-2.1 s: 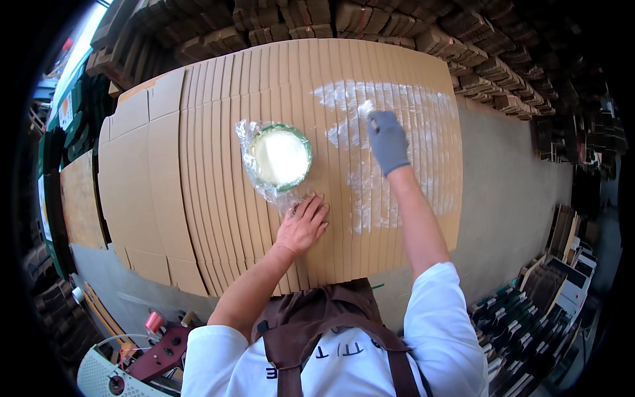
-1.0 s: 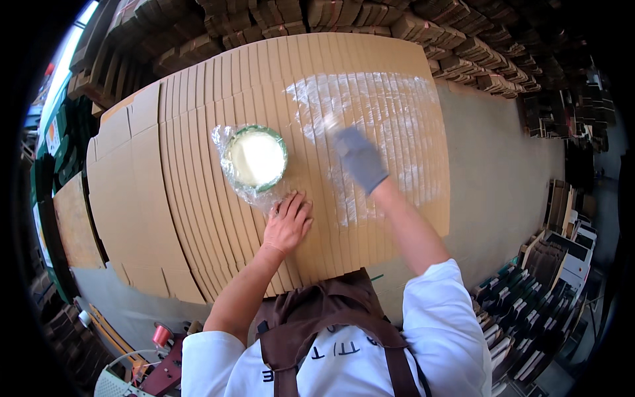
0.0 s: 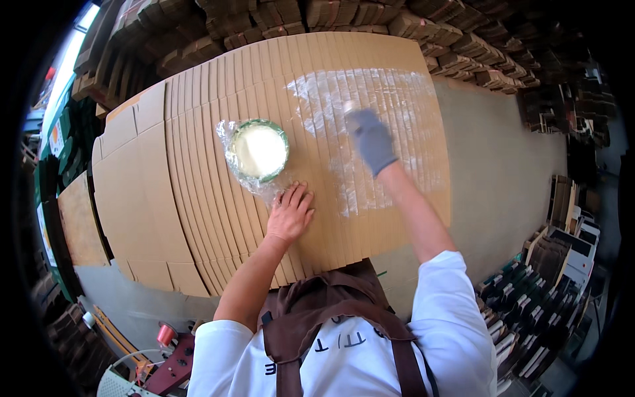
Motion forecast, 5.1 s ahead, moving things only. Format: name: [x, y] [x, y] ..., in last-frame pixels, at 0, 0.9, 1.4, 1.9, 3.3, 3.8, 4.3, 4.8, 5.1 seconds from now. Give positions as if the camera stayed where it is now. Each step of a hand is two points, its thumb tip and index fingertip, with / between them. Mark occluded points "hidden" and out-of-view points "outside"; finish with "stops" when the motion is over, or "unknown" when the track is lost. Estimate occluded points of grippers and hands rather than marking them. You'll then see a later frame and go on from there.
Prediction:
wooden-handled glue brush: [352, 113] [405, 94] [413, 83] [419, 85] [392, 108] [421, 132] [421, 98] [406, 169] [420, 173]
left hand: [311, 212]/[310, 194] [304, 217]/[302, 197] [300, 220]/[300, 199] [299, 221]/[299, 201] [300, 217]/[300, 197] [298, 216]/[299, 198] [297, 216]/[299, 197] [300, 215]/[301, 195] [303, 212]/[302, 193]
right hand: [362, 120]/[360, 115] [396, 102]/[394, 98] [422, 80]/[419, 81] [431, 80]/[427, 82] [393, 124]/[389, 117] [431, 136]/[430, 132] [424, 105]/[422, 100] [415, 175]/[414, 169] [415, 184]/[415, 179]

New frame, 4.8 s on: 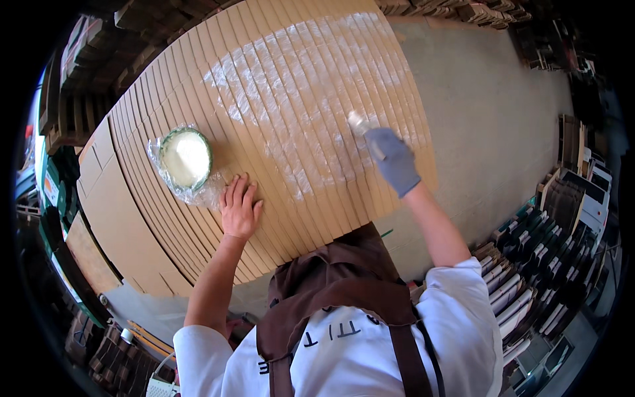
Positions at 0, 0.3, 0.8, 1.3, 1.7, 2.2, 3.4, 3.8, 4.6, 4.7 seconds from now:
wooden-handled glue brush: [363, 130] [383, 132] [320, 168] [304, 203] [320, 175] [311, 143] [361, 91] [351, 129] [377, 162] [368, 161]
left hand: [259, 203]/[254, 183] [260, 199]/[254, 180] [265, 192]/[259, 175] stops
right hand: [377, 135]/[374, 129] [379, 146]/[378, 140] [322, 179]/[323, 172] [314, 214]/[307, 208] [321, 196]/[313, 189] [313, 167]/[302, 158] [355, 95]/[357, 93] [350, 133]/[351, 129] [380, 169]/[374, 160] [378, 162]/[375, 154]

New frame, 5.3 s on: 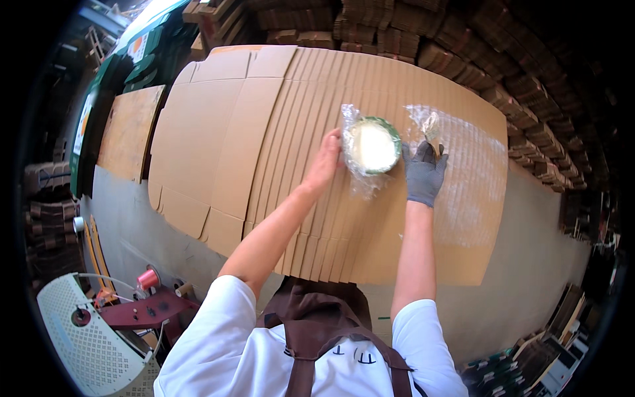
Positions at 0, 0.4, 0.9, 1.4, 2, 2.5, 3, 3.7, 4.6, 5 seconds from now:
wooden-handled glue brush: [433, 136] [431, 132] [375, 101] [315, 100] [291, 139] [331, 116] [307, 124] [341, 116] [357, 123] [394, 121]
green plastic-lined glue bowl: [373, 146] [378, 146] [319, 129] [291, 129] stops
left hand: [331, 136]/[338, 130] [350, 133]/[359, 129] [283, 120]/[298, 114] [257, 124]/[280, 122] [255, 138]/[278, 136] [217, 199]/[239, 192] [211, 248]/[231, 240] [226, 209]/[233, 215] [321, 208]/[330, 191] unknown
right hand: [447, 156]/[441, 146] [444, 150]/[438, 140] [398, 120]/[387, 112] [329, 106]/[327, 101] [298, 145]/[294, 134] [355, 120]/[346, 118] [314, 120]/[315, 115] [368, 140]/[360, 134] [350, 150]/[350, 130] [395, 140]/[392, 124]

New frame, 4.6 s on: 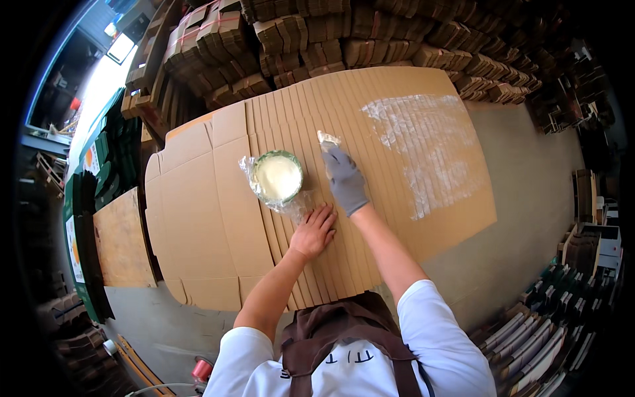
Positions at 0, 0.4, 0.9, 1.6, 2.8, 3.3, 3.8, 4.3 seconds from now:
wooden-handled glue brush: [329, 146] [357, 128] [331, 176] [385, 184] [411, 169] [392, 226] [396, 226] [386, 221]
right hand: [334, 171]/[327, 155] [365, 144]/[357, 132] [344, 189]/[336, 177] [385, 202]/[383, 190] [412, 176]/[411, 170] [392, 234]/[393, 228] [395, 236]/[395, 234] [384, 234]/[382, 225]

